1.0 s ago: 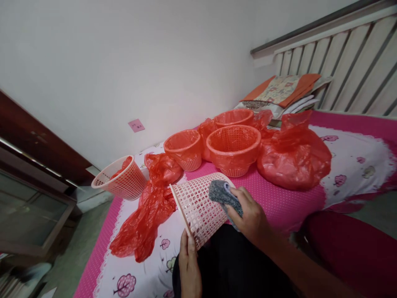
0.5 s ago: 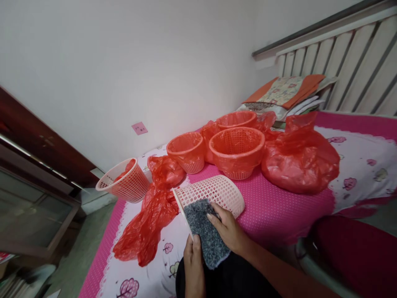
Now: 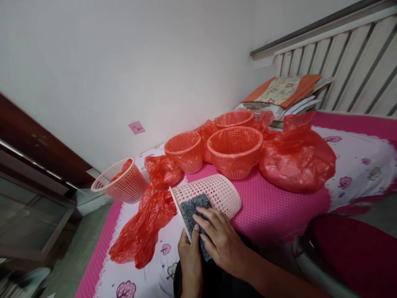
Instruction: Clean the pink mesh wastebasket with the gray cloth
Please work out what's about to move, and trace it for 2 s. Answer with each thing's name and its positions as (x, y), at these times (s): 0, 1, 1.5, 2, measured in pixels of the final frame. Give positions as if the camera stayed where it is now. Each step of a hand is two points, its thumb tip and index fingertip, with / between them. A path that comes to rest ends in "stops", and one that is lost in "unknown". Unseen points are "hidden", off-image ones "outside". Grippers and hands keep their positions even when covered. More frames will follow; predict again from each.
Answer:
gray cloth: (198, 219) (187, 208) stops
right hand: (208, 232)/(193, 215) (191, 232)/(180, 208) (192, 228)/(179, 210) (197, 235)/(181, 213)

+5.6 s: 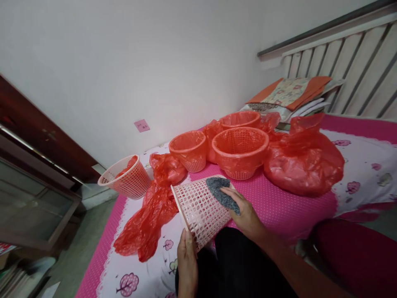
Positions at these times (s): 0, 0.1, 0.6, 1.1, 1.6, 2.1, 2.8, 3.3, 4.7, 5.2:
gray cloth: (222, 193) (214, 195) (190, 209) (192, 199) (208, 189) (221, 184) (232, 187) (231, 187) (202, 201) (189, 207)
right hand: (231, 209)/(219, 190) (226, 213)/(212, 193) (197, 233)/(181, 211) (196, 215)/(185, 201) (213, 202)/(200, 189) (229, 201)/(215, 181) (235, 203)/(227, 182) (236, 205)/(228, 183) (213, 222)/(196, 200) (191, 231)/(181, 207)

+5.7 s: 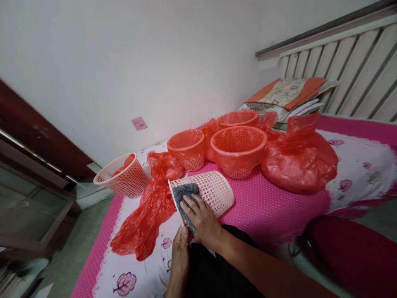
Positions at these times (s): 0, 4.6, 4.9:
gray cloth: (187, 202) (220, 189) (220, 188)
right hand: (186, 227)/(180, 204) (229, 202)/(214, 188) (229, 203)/(214, 188)

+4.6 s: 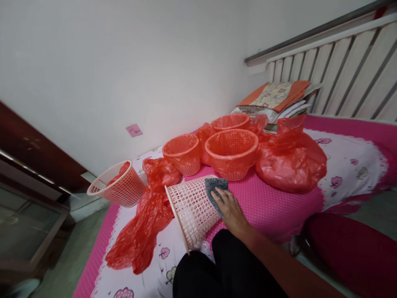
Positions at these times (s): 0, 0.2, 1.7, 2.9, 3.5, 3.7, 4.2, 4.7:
gray cloth: (216, 193) (216, 193) (213, 236) (237, 222) (202, 213) (191, 226) (188, 223) (182, 227)
right hand: (225, 206)/(210, 192) (226, 207)/(210, 192) (221, 262)/(211, 234) (235, 208)/(229, 204) (203, 205)/(200, 180) (197, 210)/(188, 192) (194, 228)/(182, 210) (190, 233)/(174, 219)

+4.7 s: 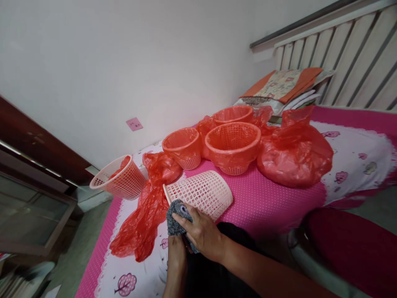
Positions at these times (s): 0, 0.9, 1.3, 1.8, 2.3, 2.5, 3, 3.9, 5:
gray cloth: (180, 221) (200, 200) (213, 190) (226, 190) (230, 197) (230, 197) (228, 199) (184, 219) (182, 210)
left hand: (182, 222)/(189, 223) (180, 216)/(192, 215) (179, 218)/(191, 217) (180, 215)/(192, 215) (177, 214)/(190, 213) (177, 213)/(188, 212) (179, 231)/(186, 230) (177, 225)/(188, 230) unknown
right hand: (188, 226)/(172, 213) (209, 203)/(194, 188) (218, 192)/(208, 178) (230, 190)/(224, 176) (233, 196)/(228, 181) (233, 197)/(228, 182) (230, 198)/(224, 182) (185, 211)/(176, 196) (185, 235)/(168, 226)

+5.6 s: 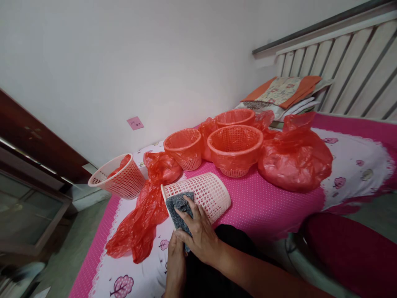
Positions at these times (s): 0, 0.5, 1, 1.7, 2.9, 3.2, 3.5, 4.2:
gray cloth: (181, 214) (182, 218) (185, 214) (196, 205) (223, 191) (228, 192) (231, 196) (229, 202)
left hand: (184, 227)/(189, 231) (176, 231)/(184, 245) (177, 224)/(190, 222) (176, 223)/(190, 220) (177, 222)/(190, 223) (176, 222)/(191, 222) (177, 221)/(191, 222) (176, 220)/(190, 219)
right hand: (179, 232)/(174, 210) (181, 227)/(174, 209) (189, 219)/(179, 206) (199, 212)/(190, 198) (222, 192)/(218, 180) (226, 192)/(223, 181) (229, 195)/(228, 183) (225, 198)/(229, 189)

